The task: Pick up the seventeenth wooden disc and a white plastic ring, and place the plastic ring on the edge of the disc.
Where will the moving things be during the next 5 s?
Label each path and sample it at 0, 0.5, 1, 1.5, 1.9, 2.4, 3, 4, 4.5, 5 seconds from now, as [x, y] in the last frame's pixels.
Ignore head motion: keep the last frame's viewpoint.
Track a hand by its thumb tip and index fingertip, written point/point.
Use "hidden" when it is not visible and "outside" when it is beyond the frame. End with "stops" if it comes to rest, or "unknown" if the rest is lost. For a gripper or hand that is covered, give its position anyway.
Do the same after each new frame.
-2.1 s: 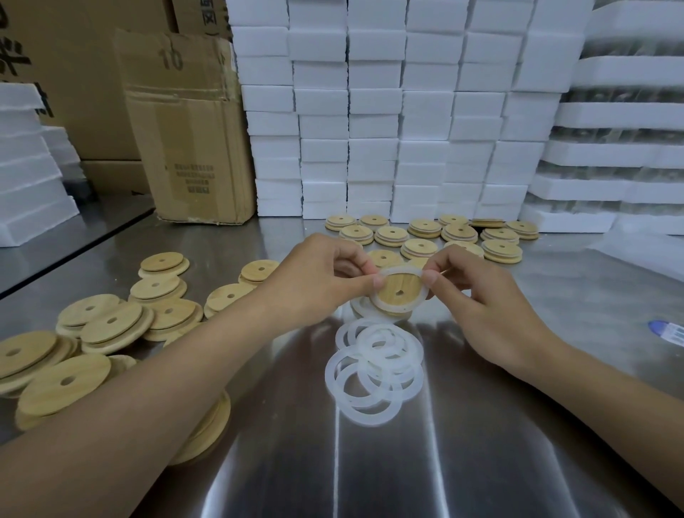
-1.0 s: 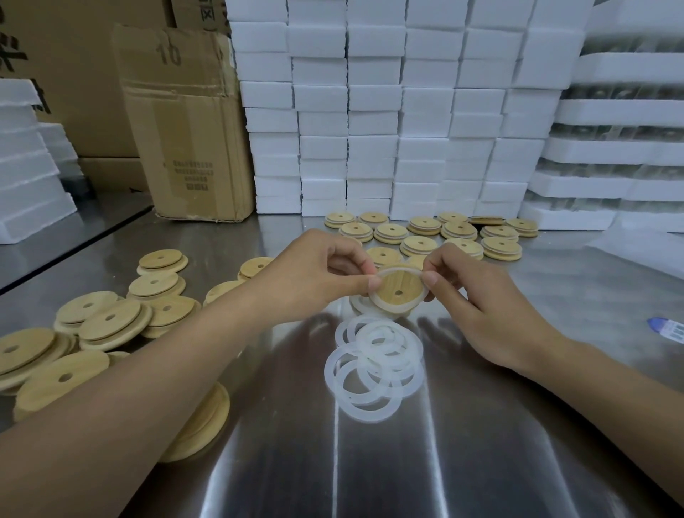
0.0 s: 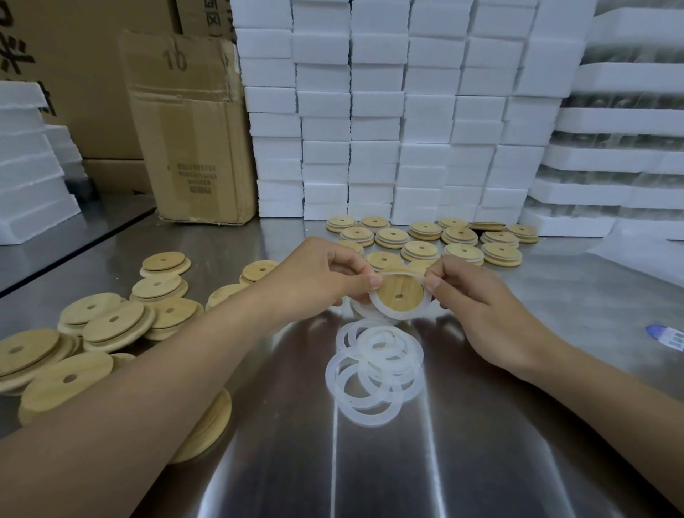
round wooden disc with hole: [400, 294] [400, 293] [400, 296] [402, 295] [400, 294] [398, 293] [398, 293] [378, 307] [397, 290] [398, 289]
white plastic ring: [401, 295] [402, 290] [400, 291] [402, 290] [400, 292] [398, 292] [398, 293] [380, 305] [397, 289] [398, 288]
left hand: [377, 280]/[373, 286] [377, 276]/[371, 285] [380, 280]/[372, 285] [382, 279]/[377, 280] [379, 286]/[374, 287] [379, 296]/[374, 292] [373, 299]/[367, 300] [365, 305]/[359, 307] [378, 301]/[367, 306] [383, 306]/[370, 306]
right hand: [426, 276]/[429, 298] [435, 270]/[436, 294] [431, 276]/[432, 292] [429, 274]/[430, 289] [429, 276]/[430, 291] [422, 287]/[426, 295] [424, 298]/[426, 303] [396, 323]/[405, 290] [414, 290]/[429, 286] [417, 289]/[426, 292]

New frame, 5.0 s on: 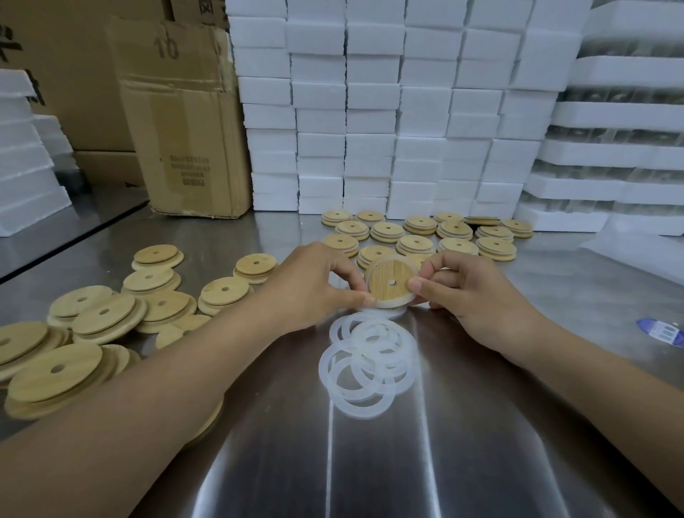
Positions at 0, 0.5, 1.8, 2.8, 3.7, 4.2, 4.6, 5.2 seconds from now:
round wooden disc with hole: [392, 282] [392, 278] [394, 267] [403, 263] [407, 271] stops
white plastic ring: [392, 281] [392, 278] [394, 266] [403, 264] [409, 269] stops
left hand: [376, 299]/[363, 299] [378, 286]/[370, 271] [381, 271]/[385, 254] [390, 277]/[388, 294] [379, 278]/[379, 260] [382, 266]/[393, 243] [386, 275]/[375, 271] [376, 269]/[372, 281]
right hand: [410, 282]/[420, 285] [410, 285]/[423, 282] [397, 287]/[406, 267] [410, 277]/[405, 275] [393, 281]/[383, 267] [392, 283]/[390, 284] [393, 281]/[384, 277] [413, 264]/[400, 263]

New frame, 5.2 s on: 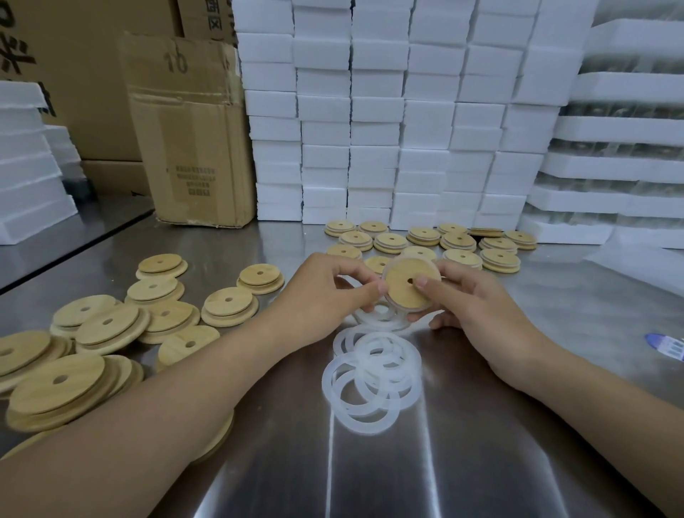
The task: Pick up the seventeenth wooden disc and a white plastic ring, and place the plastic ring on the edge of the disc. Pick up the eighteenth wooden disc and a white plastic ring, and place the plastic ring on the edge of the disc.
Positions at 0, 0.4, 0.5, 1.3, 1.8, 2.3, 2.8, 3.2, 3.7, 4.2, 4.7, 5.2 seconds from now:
round wooden disc with hole: [411, 282] [454, 292] [450, 293] [392, 250] stops
white plastic ring: [411, 282] [454, 292] [450, 293] [392, 252] stops
round wooden disc with hole: [261, 278] [261, 278] [261, 278] [261, 278] [295, 273] [336, 267] [354, 262] [354, 259] [400, 288] stops
white plastic ring: hidden hidden hidden hidden hidden [384, 309] [382, 309] [393, 301] [401, 300] [402, 295] [401, 297] [400, 292]
left hand: [381, 281]/[376, 293] [370, 280]/[369, 292] [370, 280]/[369, 293] [367, 289]/[365, 301] [291, 271]/[294, 253] [361, 272]/[348, 237] [375, 249]/[349, 238] [378, 250]/[354, 234] [398, 268]/[407, 249] [399, 287]/[416, 263] [390, 273]/[409, 258] [387, 275]/[388, 272]
right hand: [417, 276]/[404, 275] [460, 280]/[468, 285] [458, 272]/[467, 277] [439, 305]/[430, 294] [439, 302]/[430, 297] [417, 313]/[393, 302] [403, 318]/[389, 312] [421, 286]/[411, 289] [420, 279]/[411, 286] [422, 275]/[420, 279] [419, 279]/[413, 280] [425, 280]/[414, 265]

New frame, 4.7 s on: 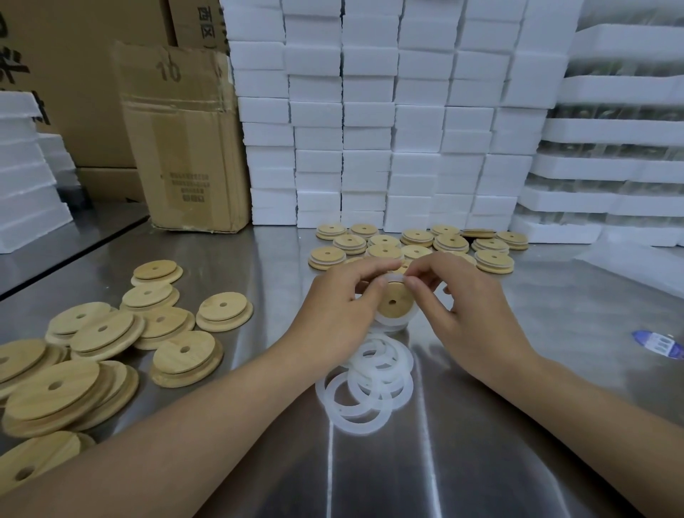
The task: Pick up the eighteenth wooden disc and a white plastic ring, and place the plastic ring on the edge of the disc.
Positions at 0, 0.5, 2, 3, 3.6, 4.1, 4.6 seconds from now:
left hand: [382, 275]/[400, 260] [379, 278]/[380, 275] [379, 279]/[378, 283] [373, 283]/[370, 290] [364, 290]/[362, 293] [369, 299]/[362, 298] [371, 306]/[359, 311]
right hand: [410, 281]/[405, 282] [416, 281]/[405, 267] [417, 282]/[405, 269] [416, 295]/[407, 280] [414, 299]/[409, 293] stops

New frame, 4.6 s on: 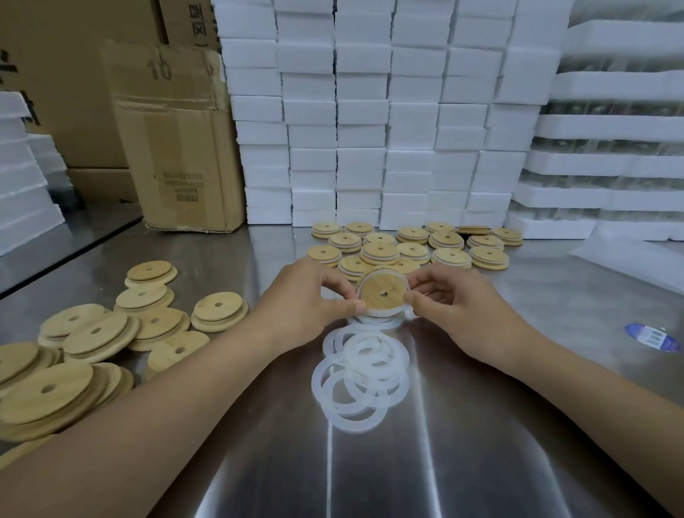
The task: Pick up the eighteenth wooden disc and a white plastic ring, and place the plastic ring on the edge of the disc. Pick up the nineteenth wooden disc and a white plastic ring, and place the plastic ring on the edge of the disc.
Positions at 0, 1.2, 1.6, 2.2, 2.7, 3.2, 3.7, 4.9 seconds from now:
round wooden disc with hole: [384, 293] [376, 275] [374, 269] [369, 295] [363, 286] [367, 291] [377, 277] [428, 268]
white plastic ring: [384, 292] [376, 275] [375, 270] [369, 296] [363, 287] [367, 292] [377, 279] [428, 270]
left hand: [367, 304]/[354, 309] [373, 278]/[367, 264] [372, 270]/[365, 255] [382, 295]/[390, 262] [374, 284]/[379, 252] [378, 291]/[381, 260] [370, 268]/[368, 253] [275, 293]/[278, 265]
right hand: [408, 296]/[402, 290] [400, 285]/[399, 298] [400, 281]/[400, 293] [392, 287]/[394, 298] [392, 291]/[390, 302] [390, 298]/[396, 301] [379, 313]/[392, 255] [440, 297]/[449, 268]

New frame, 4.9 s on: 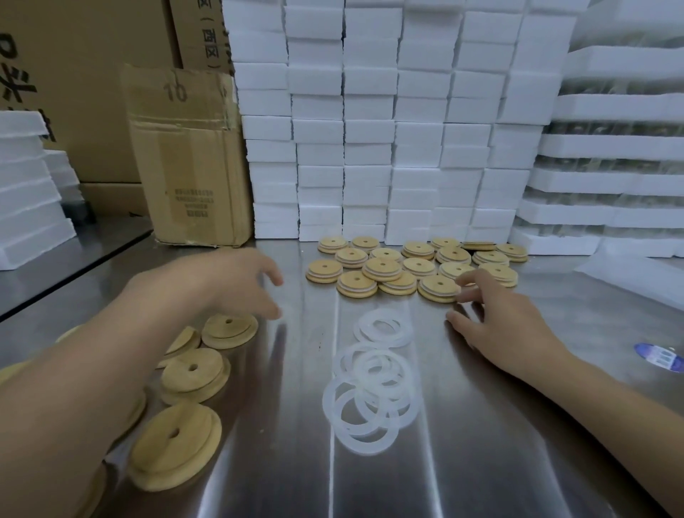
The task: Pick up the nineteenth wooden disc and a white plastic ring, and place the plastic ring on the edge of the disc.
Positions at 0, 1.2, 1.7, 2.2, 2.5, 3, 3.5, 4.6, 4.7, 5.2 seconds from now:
round wooden disc with hole: [229, 329] [285, 332] [352, 291] [394, 304] [395, 304] [401, 316] [401, 318] [394, 313] [394, 314] [406, 307]
white plastic ring: [385, 325] [385, 326] [422, 287] [400, 321] [393, 314] [397, 314] [396, 313] [392, 309] [393, 310] [405, 303]
left hand: [284, 309]/[287, 282] [318, 321]/[312, 301] [350, 261]/[359, 288] [379, 289]/[393, 297] [388, 303]/[391, 281] [388, 304]/[401, 295] [387, 305]/[396, 289] [378, 302]/[387, 279] [379, 301]/[387, 279] [387, 300]/[393, 279]
right hand: [447, 314]/[456, 285] [402, 334]/[392, 333] [439, 273]/[431, 280] [411, 300]/[403, 302] [411, 294]/[405, 293] [416, 292]/[413, 294] [417, 292]/[415, 299] [416, 309]/[417, 318] [417, 315]/[418, 321] [407, 323]/[408, 294]

